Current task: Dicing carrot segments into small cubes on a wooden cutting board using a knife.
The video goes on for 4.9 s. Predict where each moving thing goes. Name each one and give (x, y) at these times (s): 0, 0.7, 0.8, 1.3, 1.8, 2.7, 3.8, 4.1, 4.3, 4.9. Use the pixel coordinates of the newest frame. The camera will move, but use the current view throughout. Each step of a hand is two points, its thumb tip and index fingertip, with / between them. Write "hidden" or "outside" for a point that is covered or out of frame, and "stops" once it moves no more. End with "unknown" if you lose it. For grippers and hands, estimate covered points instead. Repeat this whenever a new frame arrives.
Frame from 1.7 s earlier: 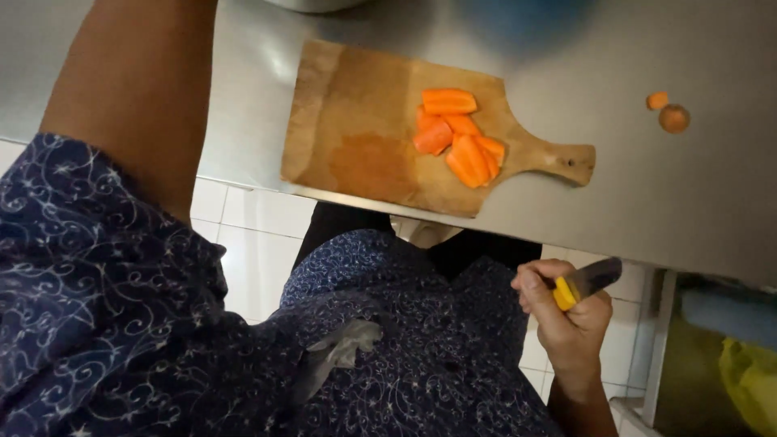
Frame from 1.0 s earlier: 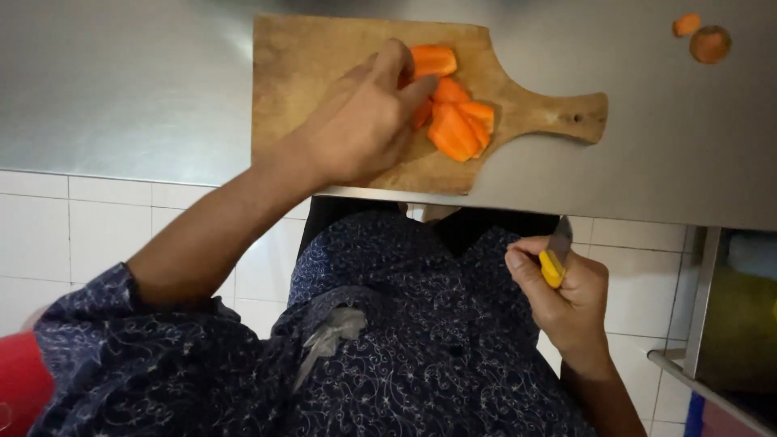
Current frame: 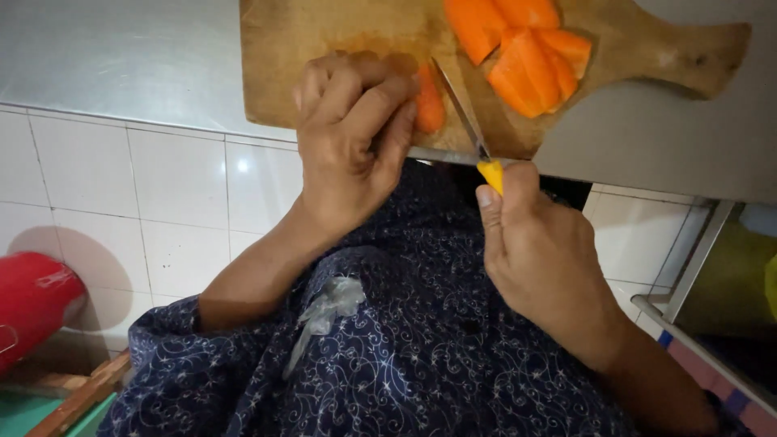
yellow-handled knife: (484, 159) (471, 164) (476, 164) (483, 167) (474, 168) (472, 161) (476, 161) (469, 152) (478, 157) (472, 158)
carrot segment: (426, 100) (418, 101) (417, 100) (431, 115) (417, 98) (410, 98) (405, 101) (408, 97) stops
left hand: (412, 96)/(414, 87) (407, 95)/(398, 73) (417, 101)/(382, 58) (430, 116)/(413, 112) (410, 99)/(404, 85) (409, 106)/(396, 92) (390, 112)/(378, 95) (393, 108)/(385, 95) (388, 107)/(386, 96) (374, 109)/(374, 107)
right hand: (481, 199)/(502, 195) (465, 200)/(494, 202) (471, 198)/(493, 196) (478, 199)/(498, 195) (468, 203)/(494, 204) (465, 192)/(496, 183) (465, 192)/(504, 190) (463, 179)/(499, 176) (464, 186)/(500, 175) (461, 190)/(500, 185)

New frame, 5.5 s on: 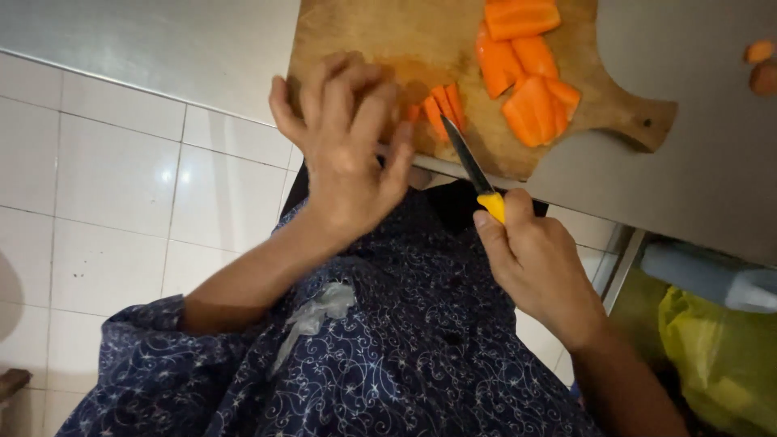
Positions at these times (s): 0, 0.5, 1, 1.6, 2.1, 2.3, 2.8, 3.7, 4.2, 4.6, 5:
yellow-handled knife: (487, 194) (514, 190) (513, 190) (527, 193) (488, 179) (487, 197) (490, 190) (491, 200) (485, 208) (495, 214) (501, 213)
carrot segment: (439, 109) (451, 110) (452, 87) (437, 99) (437, 99) (437, 99) (437, 99) (442, 111) (444, 120) (447, 124) (458, 122)
left hand: (409, 118)/(407, 85) (446, 124)/(458, 68) (440, 88)/(447, 67) (395, 205)/(396, 199) (369, 192)/(380, 180) (369, 195)/(381, 174) (335, 92)/(345, 82) (453, 113)/(429, 108) (452, 138)/(419, 134) (450, 134)/(418, 138) (407, 107)/(386, 102)
right hand: (479, 219)/(501, 220) (504, 216)/(522, 220) (504, 215)/(521, 221) (514, 218)/(531, 227) (484, 207)/(509, 205) (485, 224)/(516, 230) (486, 215)/(514, 222) (485, 226)/(510, 232) (477, 231)/(499, 244) (487, 237)/(507, 249) (494, 235)/(511, 255)

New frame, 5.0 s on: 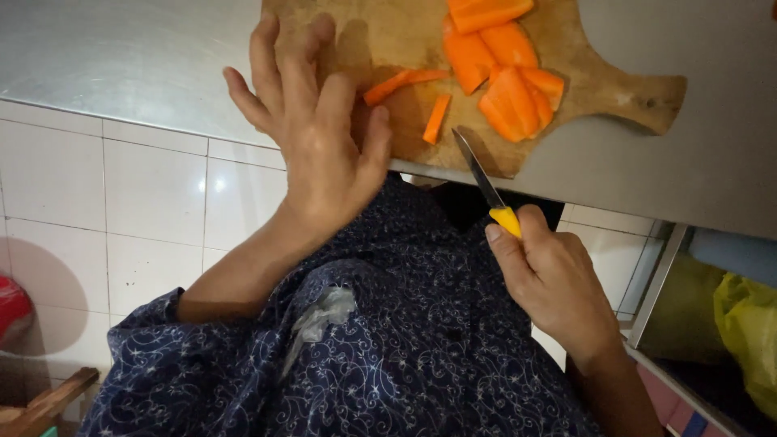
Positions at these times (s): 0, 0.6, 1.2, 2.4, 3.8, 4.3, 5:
yellow-handled knife: (499, 209) (499, 203) (500, 200) (495, 187) (492, 189) (485, 187) (485, 187)
carrot segment: (436, 119) (437, 132) (421, 123) (429, 122) (413, 123) (418, 123) (420, 116)
left hand: (381, 109)/(359, 106) (417, 132)/(418, 106) (398, 131)/(382, 94) (413, 130)/(411, 119) (369, 128)/(362, 108) (406, 138)/(401, 132) (404, 132)/(399, 126)
right hand: (491, 233)/(512, 253) (492, 228)/(509, 242) (493, 227)/(509, 237) (488, 216)/(500, 216) (485, 218)/(507, 217) (482, 215)/(505, 214) (477, 216)/(500, 216)

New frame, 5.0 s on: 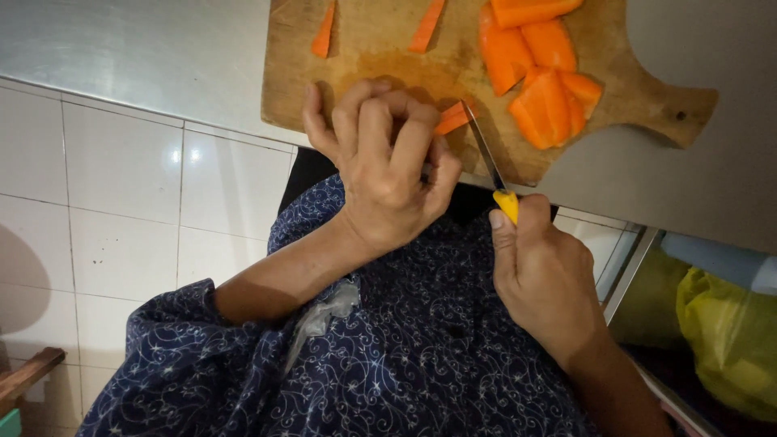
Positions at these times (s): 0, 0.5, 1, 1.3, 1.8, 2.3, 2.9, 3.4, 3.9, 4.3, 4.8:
yellow-handled knife: (503, 191) (498, 165) (498, 184) (497, 185) (487, 184) (484, 178) (474, 183) (496, 169) (492, 175) (494, 177) (488, 171)
tapered carrot strip: (324, 32) (324, 32) (324, 32) (324, 32) (324, 32) (324, 32) (324, 32) (356, 55) (388, 80) (416, 100) (411, 101)
thin carrot strip: (427, 25) (427, 25) (427, 25) (427, 25) (427, 25) (427, 25) (427, 25) (427, 25) (444, 10) (416, 86) (408, 89)
left hand: (433, 133)/(427, 126) (435, 130)/(428, 119) (433, 127)/(427, 120) (434, 126)/(428, 119) (439, 129)/(428, 121) (433, 130)/(434, 123) (432, 123)/(434, 120) (363, 64)/(341, 5) (428, 29)/outside (428, 118)/(413, 65) (408, 112)/(392, 84)
right hand: (494, 221)/(515, 221) (489, 192)/(529, 170) (489, 213)/(514, 208) (485, 211)/(518, 207) (478, 213)/(505, 208) (472, 205)/(499, 212) (460, 209)/(492, 207) (480, 204)/(494, 213) (481, 199)/(501, 208) (481, 202)/(504, 212) (475, 198)/(504, 205)

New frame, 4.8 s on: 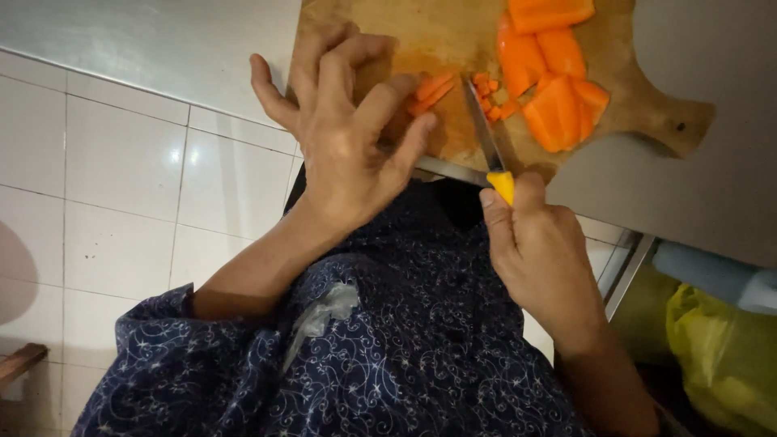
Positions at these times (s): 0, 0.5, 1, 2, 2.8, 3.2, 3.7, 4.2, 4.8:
yellow-handled knife: (498, 172) (500, 165) (498, 164) (488, 156) (483, 166) (474, 155) (462, 168) (459, 161) (466, 166)
tapered carrot strip: (432, 98) (427, 93) (430, 91) (429, 91) (424, 94) stops
thin carrot strip: (431, 86) (424, 83) (426, 80) (424, 82) (419, 84) stops
left hand: (430, 108)/(415, 82) (402, 93)/(407, 87) (413, 97)/(410, 83) (422, 91)/(409, 94) (420, 91)/(409, 93) (421, 92)/(409, 92) (416, 93)/(409, 90) (418, 92)/(405, 89) (421, 93)/(402, 96)
right hand: (485, 197)/(512, 205) (488, 191)/(531, 167) (486, 188)/(529, 161) (473, 176)/(507, 180) (468, 190)/(499, 200) (461, 179)/(495, 185) (448, 192)/(477, 194) (447, 184)/(477, 189) (452, 189)/(482, 199)

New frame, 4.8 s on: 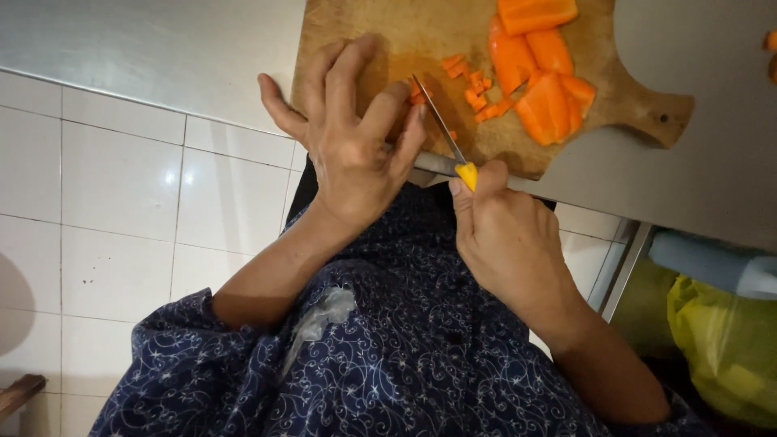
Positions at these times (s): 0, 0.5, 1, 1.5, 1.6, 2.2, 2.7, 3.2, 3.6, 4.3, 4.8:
yellow-handled knife: (464, 164) (466, 172) (495, 186) (491, 175) (506, 156) outside (559, 66) (575, 158) (542, 175) (547, 183) (436, 196)
wooden cutting board: (444, 68) (444, 68) (444, 68) (455, 78) (461, 79) (452, 85) (457, 78) stops
left hand: (419, 96)/(401, 99) (413, 86)/(405, 88) (380, 73)/(372, 17) (370, 77)/(362, 49) (331, 37)/(341, 47) outside/(359, 58) (454, 99)/(434, 76) (420, 62)/(421, 60) (377, 60)/(392, 56) (441, 64)/(442, 53) (357, 83)/(384, 65)
right hand: (453, 186)/(481, 195) (455, 190)/(466, 209) (490, 213)/(513, 217) (488, 204)/(516, 157) (504, 190)/(526, 164) outside (558, 106)/(535, 129) (573, 188)/(554, 213) (545, 203)/(530, 224) (541, 216)/(548, 237) (445, 230)/(455, 226)

